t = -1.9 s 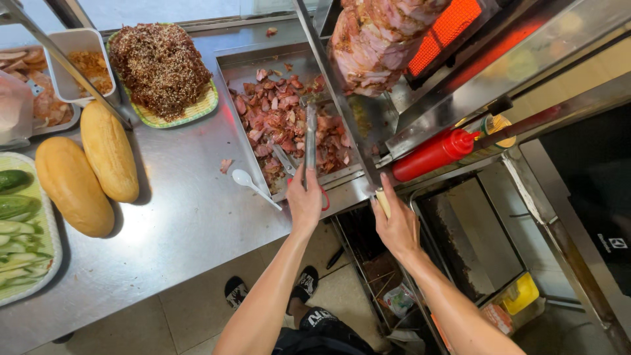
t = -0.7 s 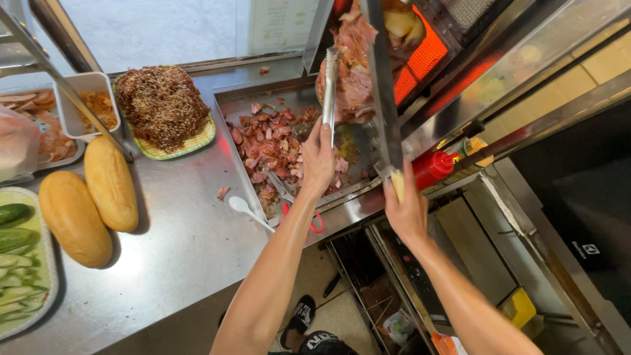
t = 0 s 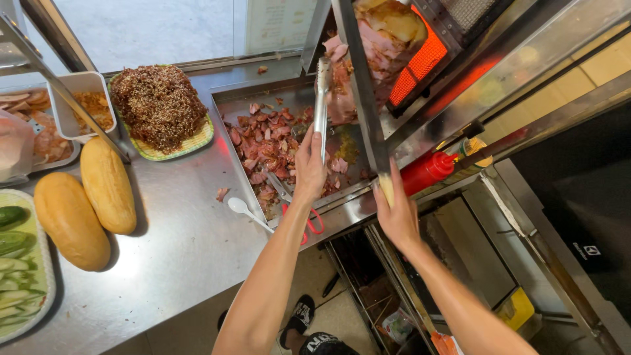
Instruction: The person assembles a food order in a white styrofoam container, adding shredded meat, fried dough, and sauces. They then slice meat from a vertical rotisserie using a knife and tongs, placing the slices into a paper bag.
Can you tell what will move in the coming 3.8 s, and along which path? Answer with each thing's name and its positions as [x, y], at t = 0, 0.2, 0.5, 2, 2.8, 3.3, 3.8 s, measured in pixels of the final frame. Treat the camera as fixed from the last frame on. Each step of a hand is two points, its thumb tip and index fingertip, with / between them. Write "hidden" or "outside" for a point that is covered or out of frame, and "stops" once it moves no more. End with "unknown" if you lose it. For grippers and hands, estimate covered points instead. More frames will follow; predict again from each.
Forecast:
metal tongs: [321, 108] [325, 114] [318, 124] [308, 117] [335, 76] [324, 93] [321, 98]
long carving knife with cream handle: [364, 95] [349, 69] [354, 131] [408, 93] [378, 90] [372, 84] [357, 66]
left hand: [319, 134]/[322, 123] [320, 139]/[324, 136] [314, 144]/[312, 134] [308, 142]/[303, 130] [328, 106]/[327, 92] [319, 118]/[318, 106] [316, 123]/[315, 111]
right hand: [374, 180]/[393, 148] [361, 161]/[379, 130] [370, 210]/[385, 179] [403, 182]/[432, 151] [376, 168]/[398, 136] [384, 169]/[403, 138] [368, 154]/[386, 120]

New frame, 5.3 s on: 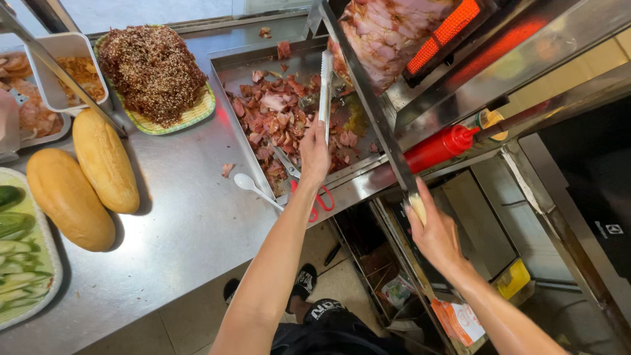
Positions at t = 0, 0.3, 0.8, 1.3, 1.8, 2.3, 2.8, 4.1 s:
metal tongs: [325, 99] [315, 109] [311, 119] [321, 115] [302, 130] [335, 45] [347, 36] [322, 76]
long carving knife with cream handle: [371, 108] [380, 111] [385, 126] [390, 149] [385, 167] [418, 75] [408, 4] [362, 62]
left hand: [319, 124]/[317, 114] [312, 132]/[315, 121] [309, 144]/[316, 133] [318, 138]/[327, 134] [305, 153]/[298, 139] [332, 76]/[322, 64] [340, 69]/[339, 57] [320, 102]/[320, 91]
right hand: [401, 200]/[415, 164] [419, 210]/[432, 172] [443, 223]/[450, 182] [451, 251]/[457, 211] [444, 260]/[450, 224] [419, 186]/[446, 153] [398, 110]/[429, 72] [372, 147]/[391, 114]

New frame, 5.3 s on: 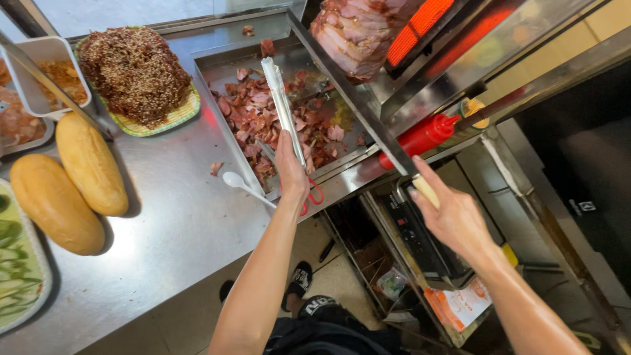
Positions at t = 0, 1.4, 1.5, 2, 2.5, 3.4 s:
metal tongs: [283, 110] [330, 46] [328, 45] [319, 70] [310, 78] [295, 108]
long carving knife with cream handle: [360, 108] [371, 18] [372, 60] [370, 75] [341, 63] [338, 82]
left hand: [286, 132]/[299, 133] [326, 76]/[323, 62] [325, 76]/[320, 62] [315, 94]/[313, 82] [309, 101]/[310, 89] [294, 128]/[301, 119]
right hand: [414, 194]/[420, 154] [377, 120]/[398, 83] [383, 157]/[405, 121] [380, 166]/[400, 130] [365, 153]/[382, 119] [382, 185]/[392, 149]

